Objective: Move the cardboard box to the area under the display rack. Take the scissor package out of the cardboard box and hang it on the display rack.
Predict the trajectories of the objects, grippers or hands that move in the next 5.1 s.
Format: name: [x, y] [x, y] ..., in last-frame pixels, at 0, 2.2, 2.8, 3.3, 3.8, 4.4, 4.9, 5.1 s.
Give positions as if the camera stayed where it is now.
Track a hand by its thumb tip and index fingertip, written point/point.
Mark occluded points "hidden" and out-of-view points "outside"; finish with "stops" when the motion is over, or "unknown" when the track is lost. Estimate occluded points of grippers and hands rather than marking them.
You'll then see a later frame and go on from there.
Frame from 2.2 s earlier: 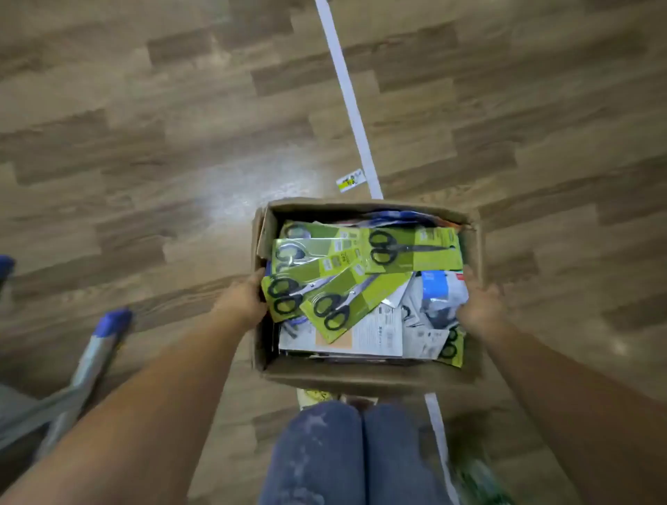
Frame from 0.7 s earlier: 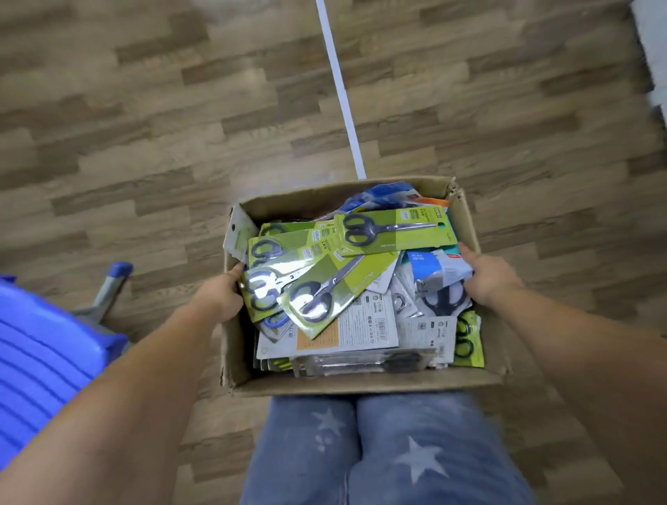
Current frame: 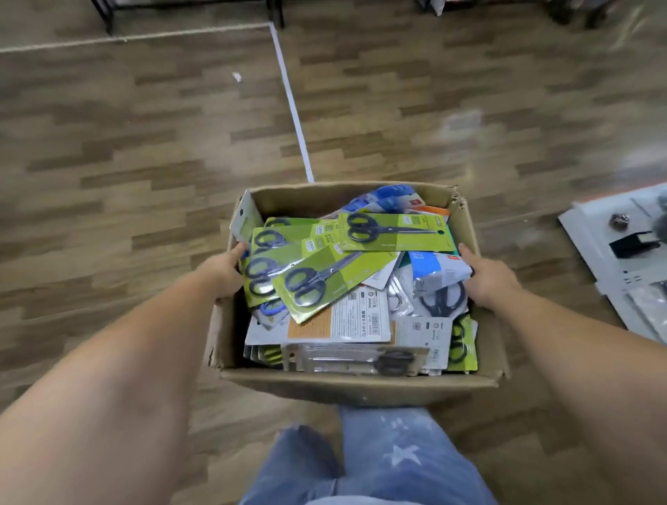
cardboard box of scissors: [356, 294] outside [360, 19] stops
green scissors package: [277, 268] [277, 268] [277, 268] [277, 268] [277, 268] [344, 3] outside outside
green scissors package: [328, 276] [328, 276] [328, 276] [328, 276] [328, 276] [328, 276] outside outside
green scissors package: [396, 232] [396, 232] [396, 232] [396, 232] [396, 232] outside outside outside
left hand: [226, 278]/[242, 238] outside [329, 10]/[323, 6] [330, 11]/[326, 14] outside outside/[331, 1] outside outside

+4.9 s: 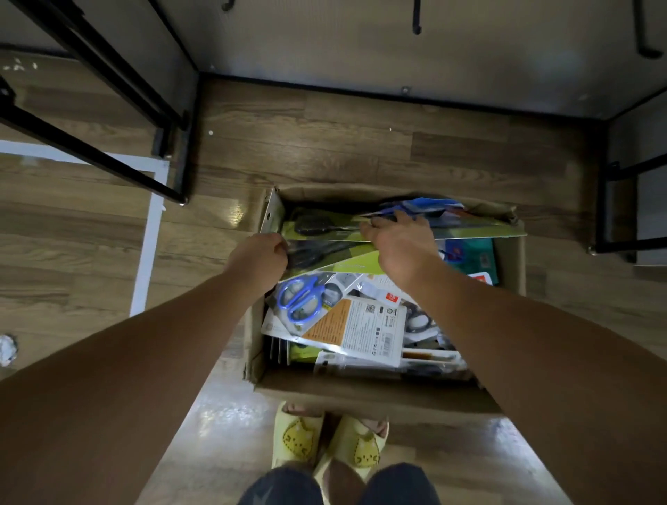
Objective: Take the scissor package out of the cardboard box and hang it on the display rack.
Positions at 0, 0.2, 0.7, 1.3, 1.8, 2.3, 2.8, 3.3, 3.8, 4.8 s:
green scissors package: [453, 227] [511, 237] hidden hidden hidden hidden hidden hidden hidden hidden
right hand: [389, 243]/[359, 216] [428, 246]/[393, 222] unknown

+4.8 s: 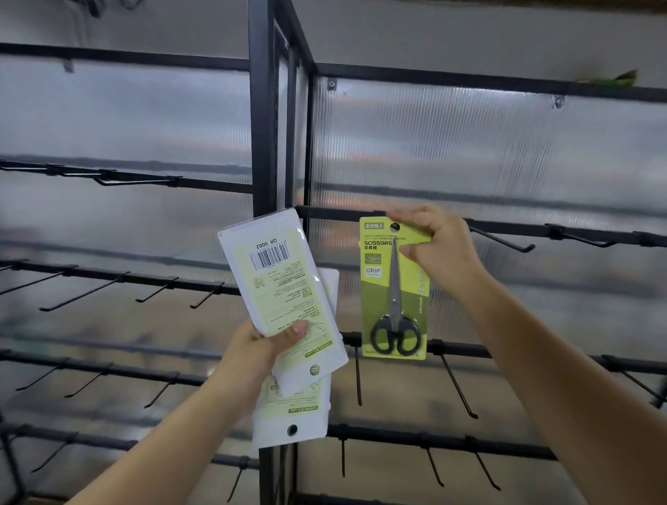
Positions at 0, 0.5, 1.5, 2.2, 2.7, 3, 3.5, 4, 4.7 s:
green scissors package: [395, 288] [372, 268] [384, 269] [384, 269] hidden hidden hidden hidden hidden
green scissors package: [283, 297] [288, 299] [373, 357] [402, 310] [379, 257] [384, 273] [384, 273] [384, 273] hidden
green scissors package: [295, 401] [311, 401] [311, 426] [314, 347] [338, 307] [357, 321] [410, 295] [385, 275] [365, 283]
left hand: [305, 329]/[311, 309] [315, 324]/[319, 308] [345, 361]/[354, 358] [318, 341]/[314, 311] [321, 333]/[331, 302] [341, 340]/[365, 318] [316, 344]/[348, 315] [358, 298]/[376, 275] [461, 378]/[466, 355]
right hand: [400, 247]/[385, 208] [393, 248]/[391, 207] [421, 291]/[407, 278] [427, 259]/[418, 209] [391, 266]/[404, 223] [380, 303]/[361, 315] [433, 330]/[429, 270] [398, 272]/[394, 264] [553, 374]/[535, 364]

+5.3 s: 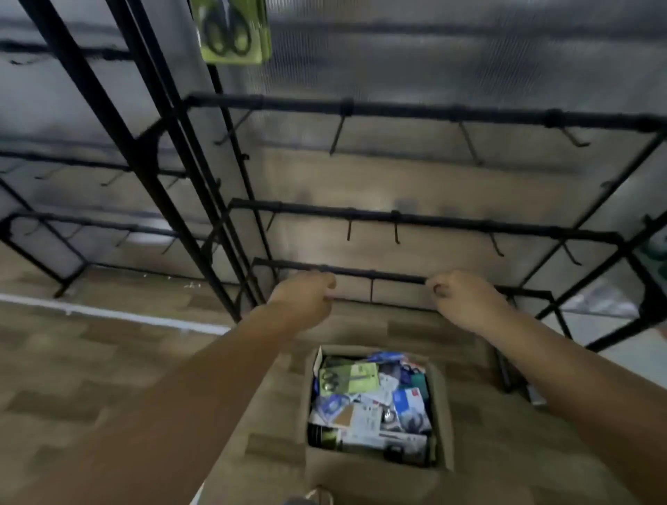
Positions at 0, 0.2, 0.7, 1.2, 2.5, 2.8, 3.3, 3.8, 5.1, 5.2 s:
blue and white scissors package: [411, 409] [411, 409] [411, 409] [411, 409] [409, 401] [408, 381] [406, 345] [452, 285] outside outside
white scissors package with orange back label: [352, 416] [352, 416] [352, 416] [352, 416] [396, 426] [384, 417] [389, 369] [429, 319] [553, 8] [558, 2]
pair of white scissors packages: [384, 445] [384, 445] [384, 445] [384, 445] [368, 409] [358, 396] [356, 360] [377, 308] outside outside
left hand: [326, 293]/[328, 286] [323, 346]/[324, 339] [338, 417]/[336, 408] [357, 451]/[353, 405] [351, 414]/[344, 405] [344, 403]/[346, 395] [347, 376]/[342, 368] [360, 342]/[348, 326] [377, 56]/[386, 44] [379, 53]/[373, 62]
right hand: [432, 293]/[424, 289] [415, 360]/[409, 357] [403, 442]/[400, 429] [381, 452]/[377, 435] [421, 424]/[429, 414] [392, 428]/[401, 424] [402, 376]/[403, 368] [449, 331]/[444, 319] outside outside

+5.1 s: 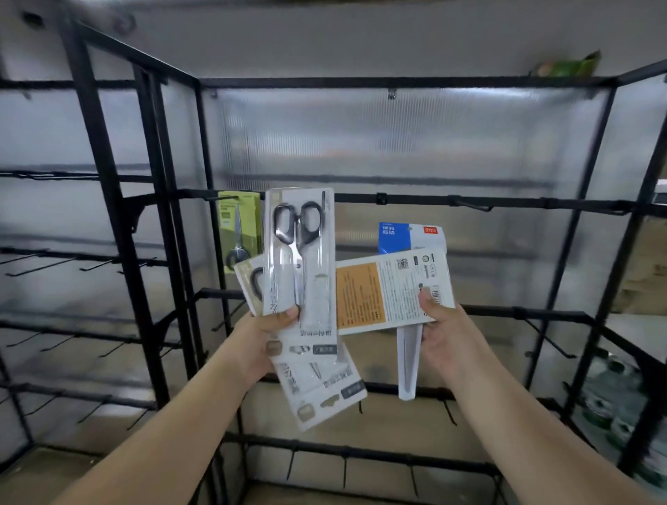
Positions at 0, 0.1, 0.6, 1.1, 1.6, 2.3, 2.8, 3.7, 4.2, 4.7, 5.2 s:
blue and white scissors package: [412, 255] [422, 253] [392, 267] [369, 278] [298, 241] [296, 253] [300, 246] [293, 244] [290, 246] [300, 238] [299, 246]
white scissors package with orange back label: [384, 291] [388, 286] [388, 297] [299, 310] [252, 286] [252, 285] [261, 276] [264, 275] [264, 272] stops
pair of white scissors packages: [302, 297] [304, 300] [331, 287] [239, 297] [185, 267] [195, 263] [205, 252] [205, 249] [201, 243] [206, 245] [208, 245]
left hand: [302, 314]/[311, 303] [303, 313]/[307, 308] [338, 302]/[332, 293] [244, 314]/[245, 296] [191, 286]/[201, 272] [199, 279]/[212, 266] [210, 270]/[219, 257] [210, 269]/[216, 256] [205, 265]/[216, 254] [209, 261]/[223, 252] [211, 263]/[224, 253]
right hand: [413, 293]/[405, 280] [422, 289]/[414, 279] [389, 328]/[393, 306] [371, 296]/[375, 283] [297, 253]/[300, 242] [289, 263]/[294, 258] [296, 257]/[299, 251] [293, 259]/[289, 251] [293, 252]/[284, 251] [301, 240]/[298, 237] [300, 245]/[297, 246]

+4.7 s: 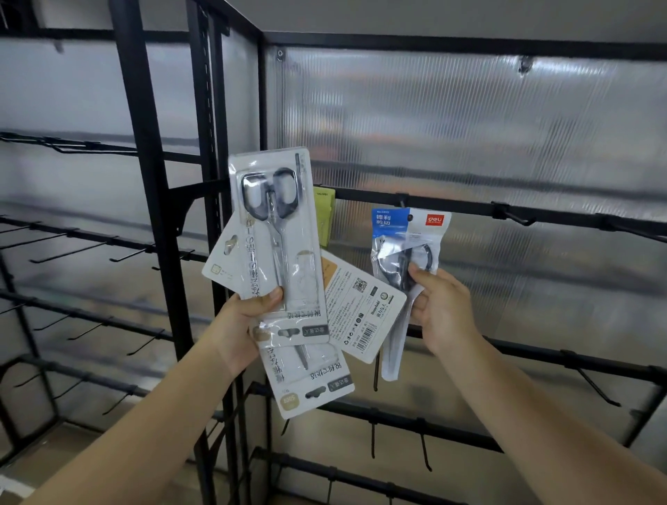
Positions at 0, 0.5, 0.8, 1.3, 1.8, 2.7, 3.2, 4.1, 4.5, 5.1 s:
blue and white scissors package: [406, 266] [411, 281] [408, 258] [402, 241] stops
white scissors package with orange back label: [356, 307] [357, 307] [371, 297] [382, 306] [381, 311] [302, 365] [401, 397] outside outside [645, 273]
pair of white scissors packages: [283, 273] [286, 273] [300, 265] [313, 275] [308, 291] [329, 303] [340, 309] [539, 339] [529, 318] [528, 330]
left hand: [284, 294]/[296, 275] [284, 295]/[298, 277] [309, 284]/[313, 272] [313, 296]/[320, 280] [311, 302]/[317, 289] unknown
right hand: [406, 268]/[403, 264] [411, 280]/[406, 280] [412, 230]/[410, 242] [409, 244]/[410, 257] [396, 313]/[392, 302] [349, 385]/[355, 339] [427, 432]/[441, 411] outside outside [632, 331]/[627, 310]

